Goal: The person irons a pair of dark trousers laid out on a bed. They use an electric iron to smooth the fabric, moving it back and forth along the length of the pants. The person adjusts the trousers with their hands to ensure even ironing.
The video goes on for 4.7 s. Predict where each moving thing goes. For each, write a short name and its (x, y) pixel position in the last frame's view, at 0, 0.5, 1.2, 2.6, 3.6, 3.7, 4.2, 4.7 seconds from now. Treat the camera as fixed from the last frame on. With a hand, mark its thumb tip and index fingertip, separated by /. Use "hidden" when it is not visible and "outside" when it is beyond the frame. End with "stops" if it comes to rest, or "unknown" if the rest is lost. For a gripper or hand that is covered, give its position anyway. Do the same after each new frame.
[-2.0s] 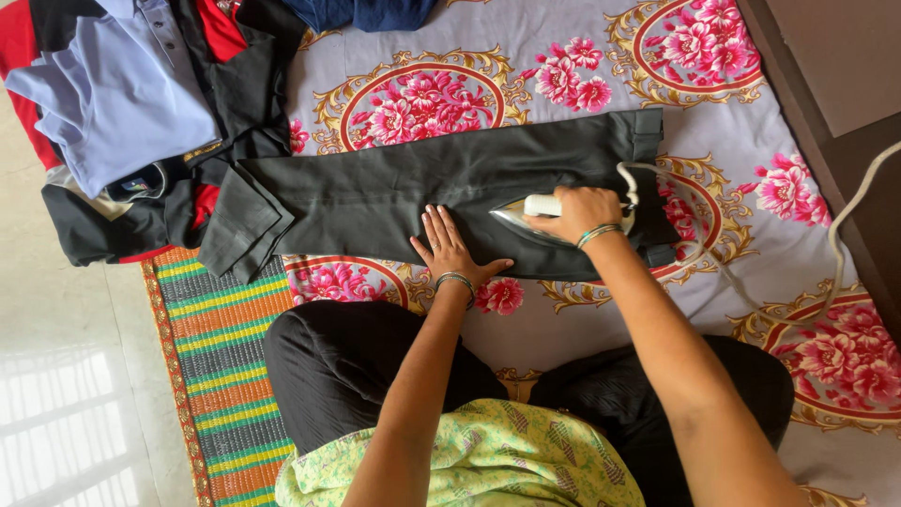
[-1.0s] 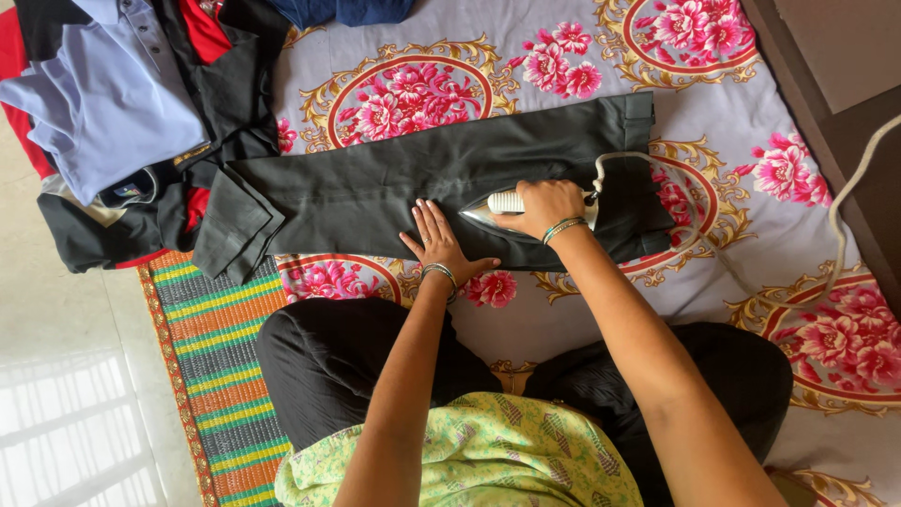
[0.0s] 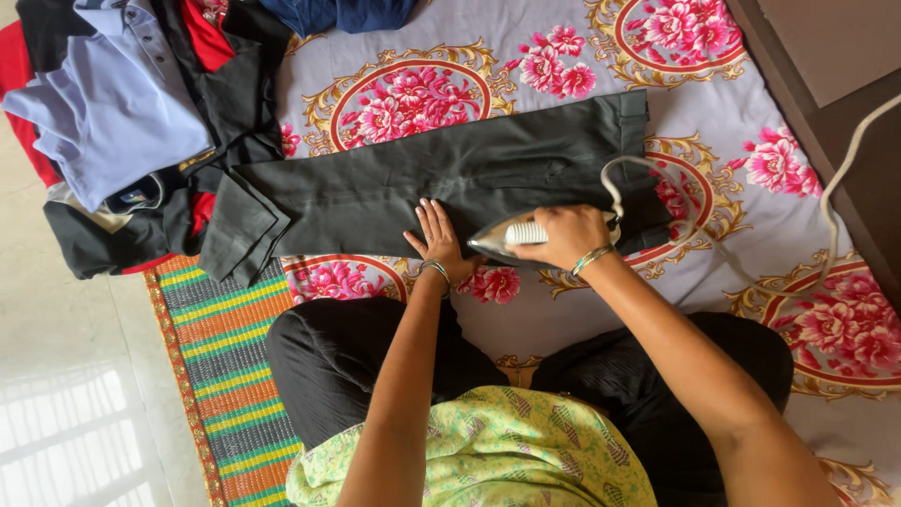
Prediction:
white electric iron: (542, 237) (579, 245) (571, 220) (740, 147) (733, 187) stops
left hand: (488, 263)/(431, 202) (460, 242)/(430, 201) (472, 237)/(444, 201) (482, 248)/(473, 211) (551, 204)/(557, 176) (557, 209)/(562, 175) (474, 176)/(461, 143) (500, 215)/(501, 173)
right hand: (513, 248)/(542, 223) (548, 255)/(578, 236) (532, 207)/(575, 207) (757, 169)/(783, 159) (579, 219)/(590, 186) (569, 228)/(587, 190) (568, 229)/(590, 194) (501, 186)/(504, 148)

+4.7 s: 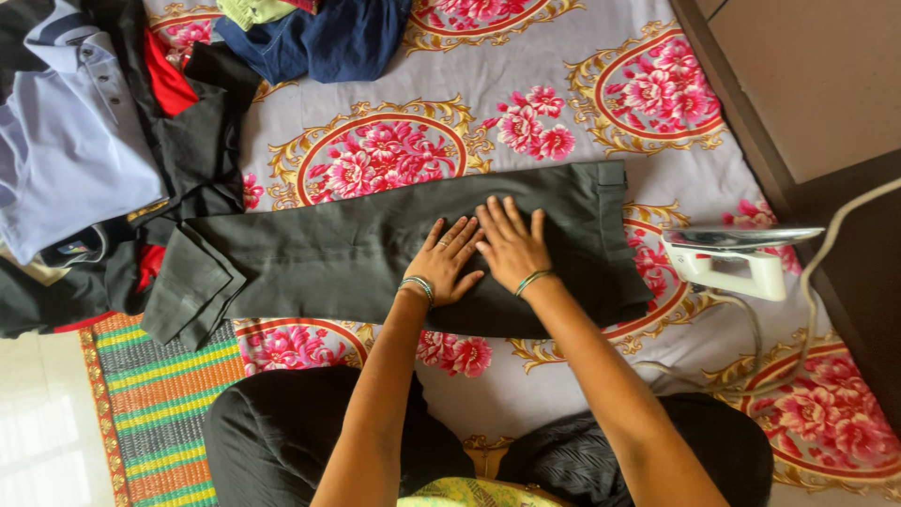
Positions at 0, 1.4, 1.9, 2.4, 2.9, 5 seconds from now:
dark grey trousers: (405, 253) (405, 253) (404, 270) (368, 269) (385, 275) (419, 282)
left hand: (482, 274)/(484, 230) (323, 279)/(311, 241) (206, 298)/(184, 275) (70, 278)/(26, 261) (64, 308)/(54, 292) (229, 327)/(212, 301)
right hand: (484, 243)/(487, 204) (553, 286)/(572, 248) (577, 283)/(614, 250) (633, 284)/(671, 289) (652, 275)/(676, 269) unknown

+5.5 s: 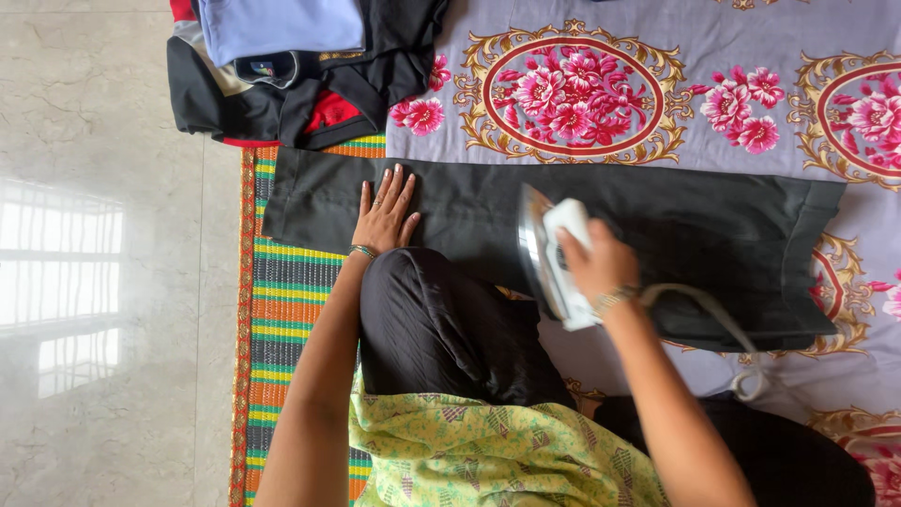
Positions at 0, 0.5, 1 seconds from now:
white electric iron: (560, 256) (511, 212) (553, 221)
right hand: (561, 235)/(587, 239) (509, 188)/(533, 197) (555, 193)/(576, 207)

